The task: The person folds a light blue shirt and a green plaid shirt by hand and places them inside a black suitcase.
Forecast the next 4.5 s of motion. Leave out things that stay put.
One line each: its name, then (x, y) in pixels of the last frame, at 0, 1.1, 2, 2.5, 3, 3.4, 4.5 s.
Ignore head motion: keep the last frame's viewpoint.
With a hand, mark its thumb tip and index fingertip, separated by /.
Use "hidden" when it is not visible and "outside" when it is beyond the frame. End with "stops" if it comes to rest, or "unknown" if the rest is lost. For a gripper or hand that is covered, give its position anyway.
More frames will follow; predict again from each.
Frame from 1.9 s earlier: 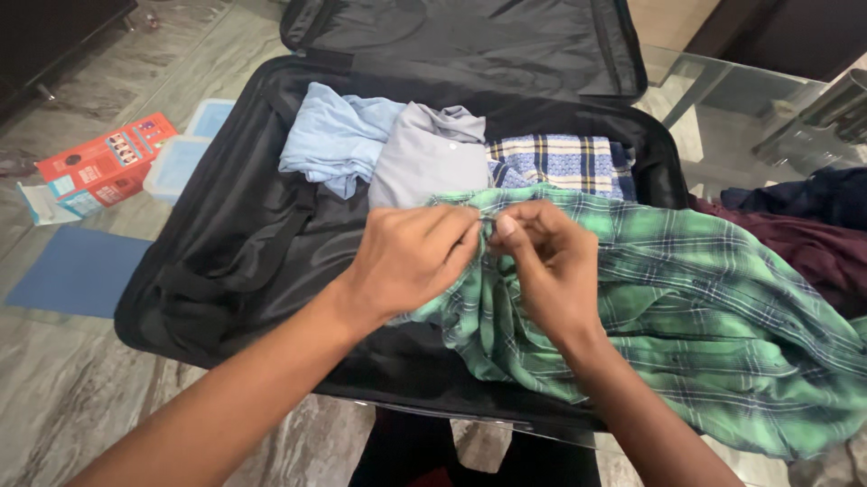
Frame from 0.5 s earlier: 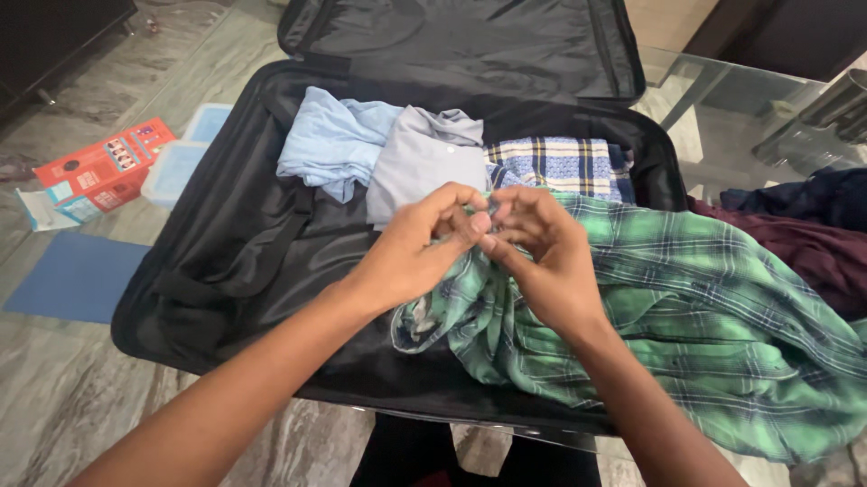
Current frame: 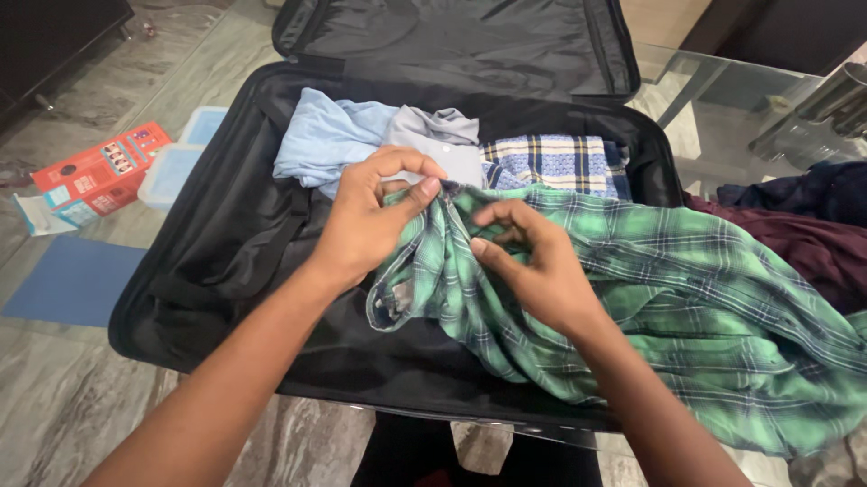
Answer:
left hand: (436, 186)/(440, 180) (457, 225)/(462, 212) (458, 282)/(468, 255) (448, 234)/(457, 222) (467, 244)/(481, 228) (472, 234)/(468, 211) (474, 229)/(439, 181)
right hand: (477, 246)/(479, 220) (476, 267)/(479, 261) (488, 305)/(480, 287) (489, 274)/(483, 261) (484, 257)/(484, 246) stops

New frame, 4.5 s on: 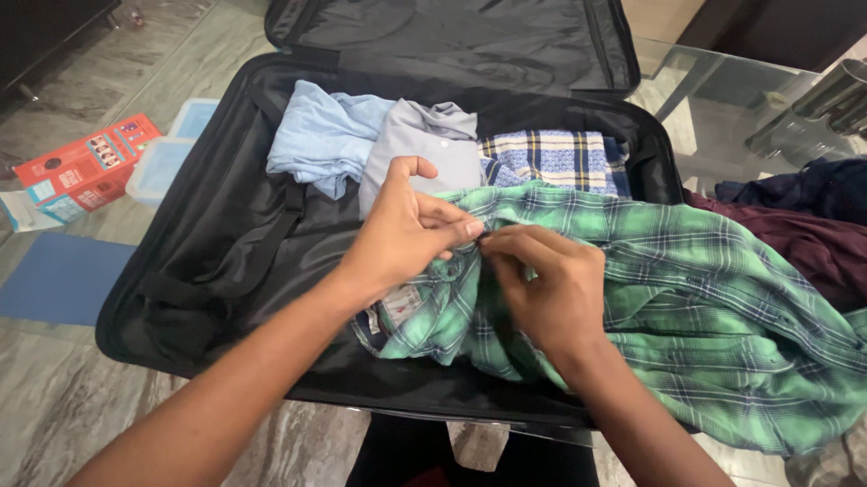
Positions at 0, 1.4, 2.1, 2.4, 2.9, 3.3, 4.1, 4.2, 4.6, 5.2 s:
left hand: (474, 224)/(438, 175) (484, 259)/(494, 212) (481, 256)/(488, 238) (473, 262)/(478, 251) (482, 252)/(489, 248) (462, 257)/(479, 249) (453, 218)/(453, 206) (442, 217)/(440, 206) (466, 231)/(477, 215) (482, 257)/(503, 248)
right hand: (488, 252)/(487, 243) (491, 255)/(519, 248) (496, 253)/(528, 254) (496, 254)/(516, 246) (494, 254)/(526, 233) (501, 252)/(531, 232) (504, 255)/(524, 229) (509, 258)/(521, 238) (505, 269)/(506, 247) (515, 301)/(518, 281)

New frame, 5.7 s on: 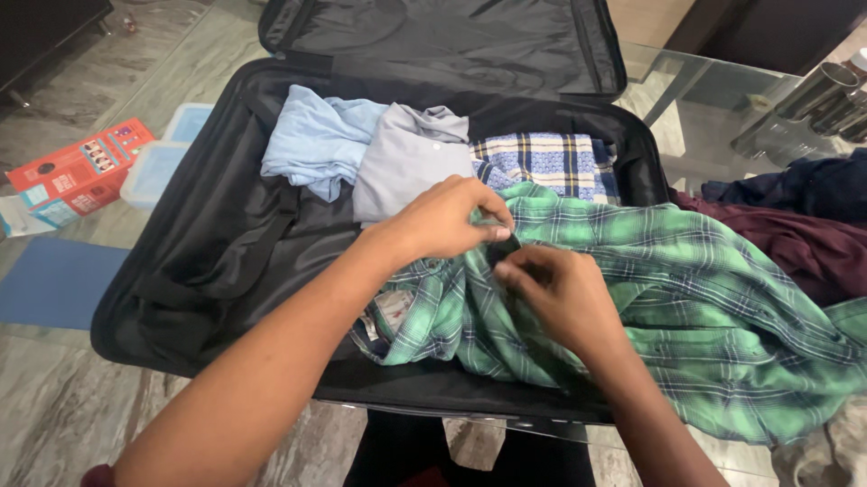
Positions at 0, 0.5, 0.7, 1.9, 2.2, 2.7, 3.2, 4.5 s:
green plaid shirt: (625, 303) (624, 304) (625, 302) (648, 307) (660, 308) (656, 310) (650, 309) (646, 311)
left hand: (505, 238)/(510, 224) (503, 217)/(498, 213) (504, 213)/(500, 212) (532, 229)/(533, 234) (541, 227)/(543, 239) (537, 212)/(508, 238) (535, 249)/(534, 258) (521, 250)/(532, 230)
right hand: (498, 278)/(509, 269) (497, 296)/(505, 261) (502, 298)/(516, 278) (540, 248)/(545, 241) (554, 244)/(561, 234) (552, 251)/(552, 240) (536, 264)/(541, 257) (548, 257)/(565, 238)

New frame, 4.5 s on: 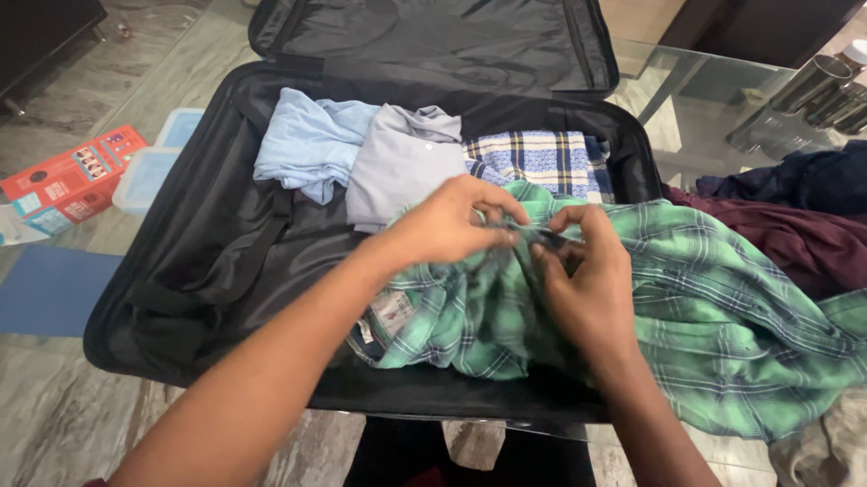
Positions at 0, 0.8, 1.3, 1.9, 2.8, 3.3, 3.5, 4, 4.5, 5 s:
green plaid shirt: (639, 302) (585, 309) (579, 310) (579, 307) (582, 308) (588, 307) stops
left hand: (514, 244)/(524, 223) (589, 275)/(574, 235) (552, 296)/(562, 290) (566, 244)/(558, 249) (592, 250)/(581, 256) (596, 253)/(596, 248) (595, 261)/(603, 251) (600, 264)/(610, 257) (595, 236)/(578, 259) (595, 250)/(597, 264)
right hand: (541, 250)/(557, 230) (596, 293)/(603, 272) (598, 298)/(605, 276) (591, 285)/(604, 270) (590, 288)/(595, 267) (603, 279)/(608, 266) (612, 269)/(620, 260) (625, 267)/(626, 258) (617, 268)/(615, 262) (614, 271)/(611, 266)

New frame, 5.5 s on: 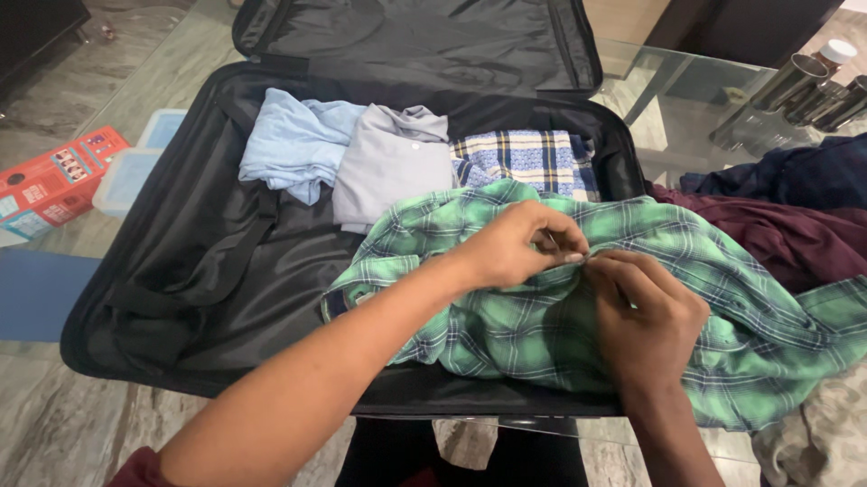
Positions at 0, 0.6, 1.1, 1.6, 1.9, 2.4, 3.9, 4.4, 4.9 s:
left hand: (578, 261)/(583, 256) (579, 270)/(585, 260) (567, 273)/(579, 267) (571, 266)/(566, 253) (576, 272)/(572, 247) (546, 275)/(570, 254) (586, 270)/(586, 264) (575, 265)/(572, 261) (583, 269)/(580, 262)
right hand: (593, 264)/(593, 259) (594, 274)/(622, 274) (590, 274)/(622, 259) (589, 268)/(596, 244) (588, 261)/(600, 249) (596, 263)/(618, 259) (607, 259)/(616, 251) (586, 263)/(579, 256) (593, 266)/(589, 267)

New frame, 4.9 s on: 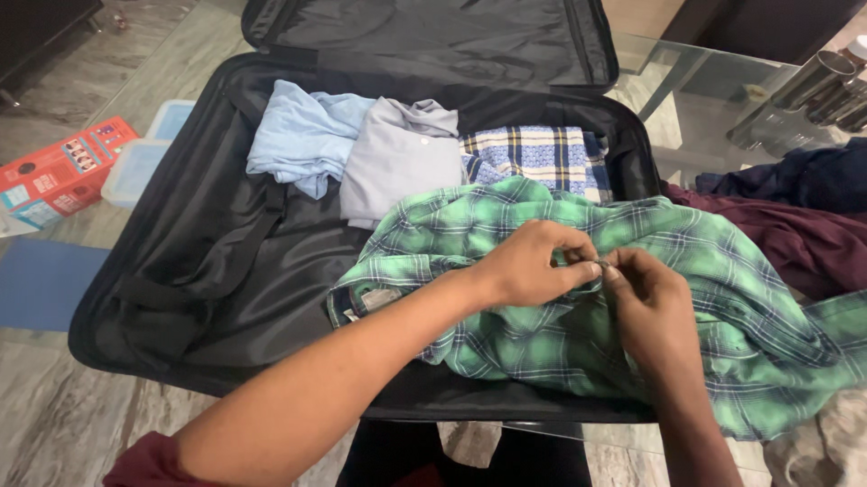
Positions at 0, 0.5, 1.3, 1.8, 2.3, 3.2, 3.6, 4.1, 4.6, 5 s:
left hand: (596, 271)/(594, 265) (598, 258)/(605, 253) (596, 263)/(589, 258) (602, 294)/(601, 236) (518, 234)/(533, 222) (599, 254)/(618, 254) (636, 279)/(627, 271) (622, 278)/(619, 273) (632, 262)/(632, 252) (635, 261)/(637, 255)
right hand: (607, 269)/(603, 270) (611, 269)/(606, 263) (610, 263)/(614, 260) (607, 256)/(615, 246) (634, 293)/(639, 278) (634, 308)/(632, 288) (642, 294)/(643, 283) (641, 293)/(647, 278) (657, 276)/(660, 264) (656, 276)/(655, 265)

